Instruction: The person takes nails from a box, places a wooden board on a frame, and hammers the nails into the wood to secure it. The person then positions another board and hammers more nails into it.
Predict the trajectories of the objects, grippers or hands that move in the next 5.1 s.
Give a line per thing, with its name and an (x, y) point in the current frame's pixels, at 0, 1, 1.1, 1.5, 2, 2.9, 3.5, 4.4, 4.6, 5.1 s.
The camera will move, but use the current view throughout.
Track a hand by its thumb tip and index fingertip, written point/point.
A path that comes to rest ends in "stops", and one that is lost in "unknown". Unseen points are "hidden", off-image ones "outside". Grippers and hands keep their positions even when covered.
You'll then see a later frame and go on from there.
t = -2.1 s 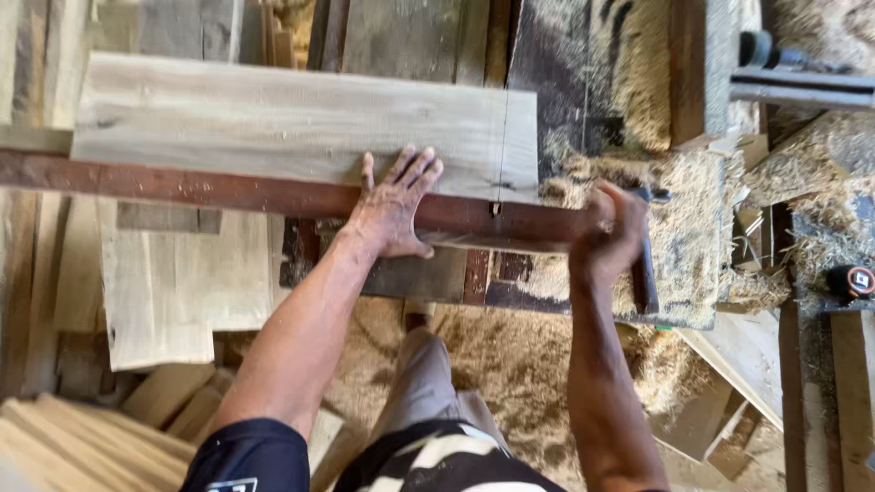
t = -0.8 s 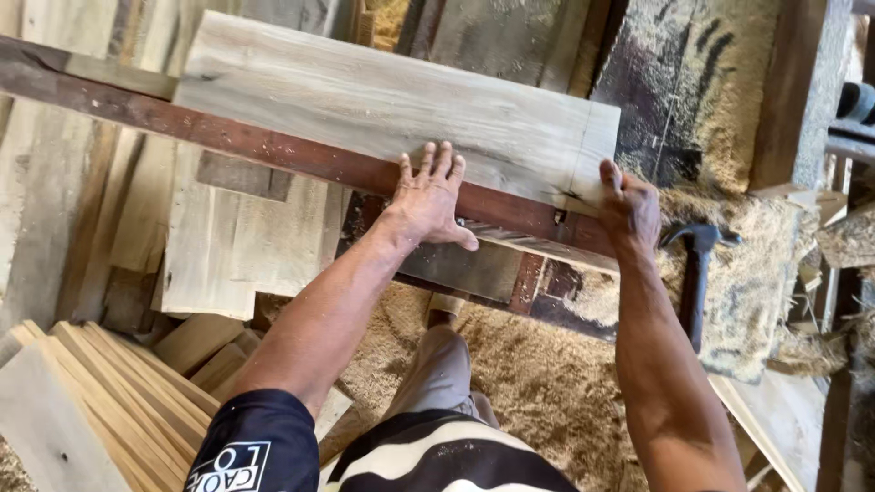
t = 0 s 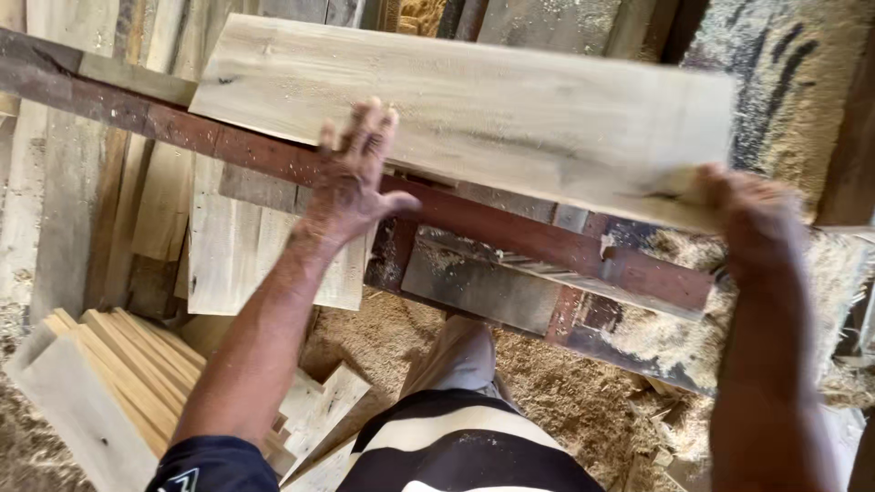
wide pale wooden board: (465, 119) (452, 113) (447, 126) (423, 128) (440, 155) outside outside stops
claw hammer: (736, 325) (736, 325) (736, 325) (736, 325) (736, 325) (736, 325) (736, 325) (767, 268) (655, 187) (385, 111)
left hand: (422, 200)/(392, 111) (381, 10)/(364, 9) (386, 27)/(380, 20) (396, 21)/(370, 34) (393, 17)/(376, 52) outside (357, 140)/(371, 130) (412, 134)/(401, 150) (417, 128)/(403, 136) (409, 133)/(406, 145)
right hand: (701, 201)/(687, 203) (701, 186)/(704, 231) (683, 199)/(678, 234) (643, 209)/(640, 234) (652, 226)/(654, 243) outside/(651, 15) (476, 126)/(477, 126) (798, 308)/(801, 296) (720, 188)/(722, 184) (344, 81)/(374, 85)

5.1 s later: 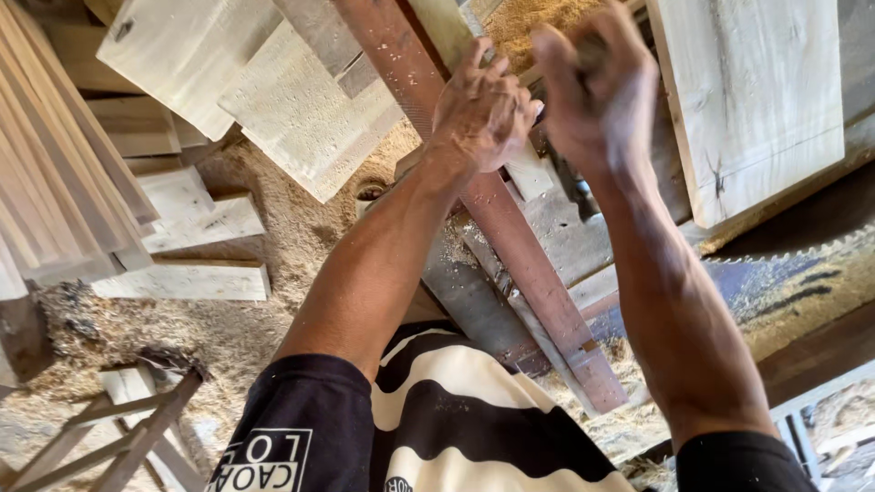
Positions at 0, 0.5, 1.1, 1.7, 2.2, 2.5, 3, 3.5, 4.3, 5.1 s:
claw hammer: (577, 150) (515, 101) (618, 245) (634, 203) (577, 177) (569, 202) (668, 306) (645, 306) (642, 223) (642, 223)
long thin wooden strip: (448, 34) (448, 34) (448, 34) (467, 46) (517, 11) (535, 39) (535, 39) (535, 39) outside outside
short wooden offcut: hidden hidden hidden hidden hidden hidden hidden hidden (501, 94) outside
small metal nail: hidden hidden hidden hidden hidden hidden (603, 213) hidden hidden outside
left hand: (530, 113)/(512, 114) (533, 111)/(529, 101) (547, 121)/(522, 125) (568, 118)/(527, 125) (645, 52)/(621, 43) (533, 174)/(538, 154) (597, 226)/(600, 208) (568, 25)/(570, 31) (539, 12)/(536, 27) outside
right hand: (549, 41)/(568, 67) (477, 43)/(493, 81) (647, 127)/(624, 183) (739, 125)/(684, 169) (641, 98)/(600, 143) (598, 201)/(583, 216) (803, 393)/(755, 362) (718, 294)/(706, 300) (517, 104)/(531, 109) (764, 84)/(806, 80)

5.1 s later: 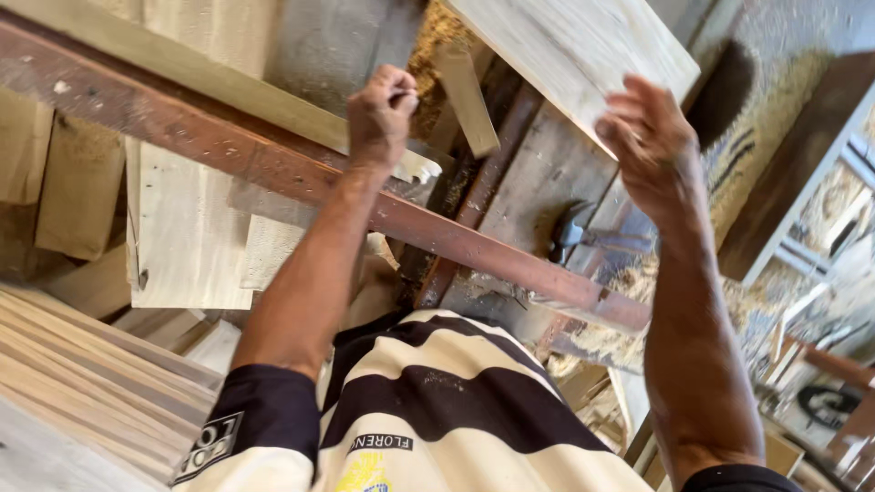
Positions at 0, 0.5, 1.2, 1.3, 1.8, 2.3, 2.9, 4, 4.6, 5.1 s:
claw hammer: (599, 238) (589, 255) (478, 208) (471, 205) (510, 205) (498, 200) (498, 179) (530, 199) (481, 169) (499, 161)
long thin wooden strip: (232, 89) (232, 89) (225, 94) (221, 90) (224, 105) (224, 90) (239, 92) (305, 148) stops
left hand: (408, 87)/(411, 85) (419, 159)/(412, 158) (421, 174)/(408, 176) (421, 170)/(409, 172) (421, 181)/(417, 161) (393, 183)/(403, 172) (400, 184)/(406, 171) (368, 203)/(379, 192) (372, 208)/(390, 192) (383, 213)/(387, 197)
right hand: (604, 128)/(628, 90) (595, 277)/(605, 273) (475, 224)/(487, 215) (472, 222)/(480, 215) (509, 225)/(506, 232) (493, 212)/(496, 210) (495, 189)/(497, 194) (509, 213)/(509, 196) (481, 186)/(489, 174) (482, 189)/(491, 176)

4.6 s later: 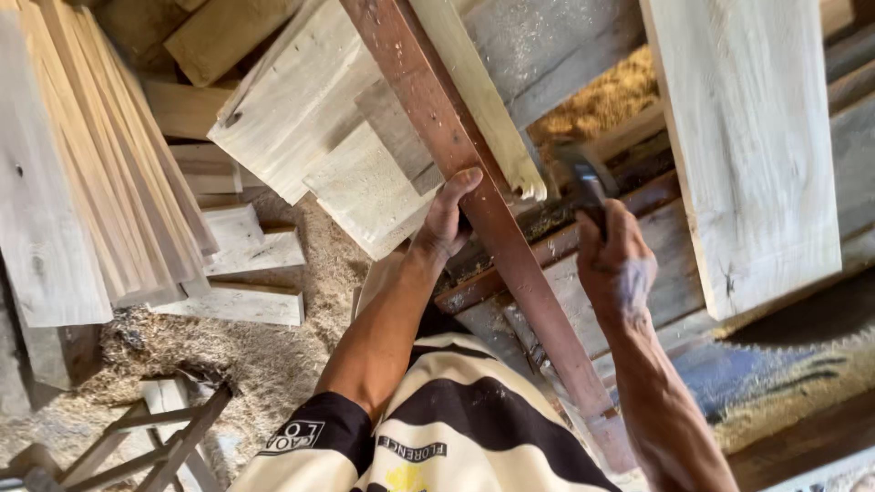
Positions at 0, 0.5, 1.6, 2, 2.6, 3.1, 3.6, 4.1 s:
wide pale wooden board: (741, 109) (741, 109) (741, 109) (741, 109) (741, 109) (731, 96) (741, 171) (565, 150)
claw hammer: (593, 202) (616, 207) (606, 199) (600, 216) (664, 376) (635, 439) stops
left hand: (477, 165)/(494, 167) (474, 180)/(484, 172) (479, 169)/(491, 165) (479, 165)/(489, 163) (499, 265)/(478, 258) outside outside (534, 162)/(511, 166)
right hand: (588, 215)/(602, 211) (587, 219)/(603, 213) (574, 221)/(577, 219) (563, 225)/(581, 226) (654, 374)/(666, 396) (704, 366)/(704, 363) (785, 348)/(756, 344) (648, 367)/(629, 386)

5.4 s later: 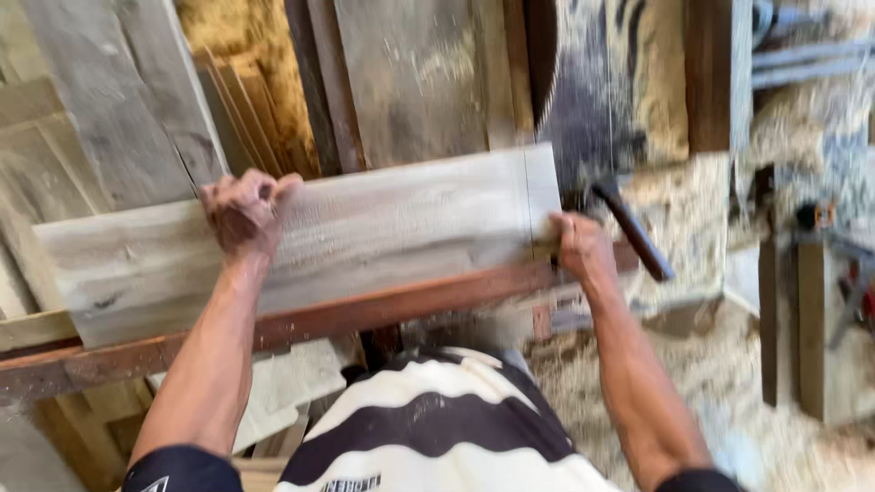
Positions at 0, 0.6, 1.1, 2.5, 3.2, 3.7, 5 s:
wide pale wooden board: (308, 243) (329, 251) (330, 249) (355, 236) (350, 237) (351, 238) (353, 224)
claw hammer: (629, 228) (629, 228) (629, 228) (629, 228) (629, 228) (629, 228) (626, 206)
left hand: (297, 182)/(270, 195) (311, 180)/(287, 200) (304, 167)/(290, 191) (515, 332)/(530, 255) (516, 335)/(521, 255) (511, 329)/(523, 251) (513, 323)/(523, 246)
right hand: (559, 219)/(556, 234) (574, 214)/(571, 231) (575, 210)/(573, 209) (576, 204)/(570, 209) (572, 211)/(568, 209) (582, 214)/(570, 209) (628, 227)/(638, 213)

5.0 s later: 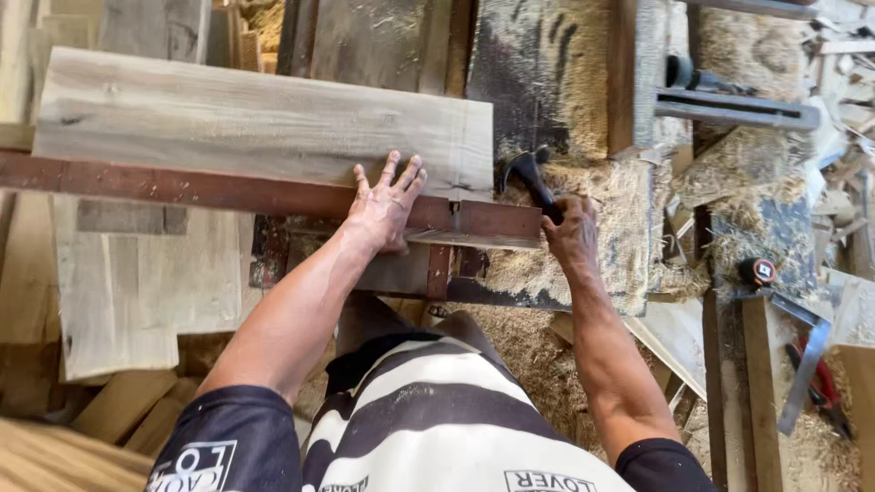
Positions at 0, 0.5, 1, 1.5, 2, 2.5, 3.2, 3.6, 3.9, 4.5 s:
claw hammer: (541, 194) (532, 201) (596, 298) (604, 279) (589, 228) (410, 162) (294, 104) (164, 59) (164, 56) (73, 58)
small metal nail: hidden hidden hidden hidden hidden hidden outside outside outside (7, 131)
left hand: (399, 260)/(421, 177) (399, 264)/(422, 184) (311, 245)/(310, 231) (331, 249)/(318, 244) (361, 258)/(362, 260) (368, 271)/(370, 273) outside outside outside (9, 132)/(2, 135)
right hand: (543, 217)/(554, 205) (536, 202)/(521, 215) (588, 302)/(577, 312) (587, 293)/(583, 302) (566, 247)/(571, 256) (385, 180)/(395, 191) (257, 123)/(266, 125) (134, 69)/(139, 65) (137, 72)/(144, 70) (36, 59)/(49, 54)

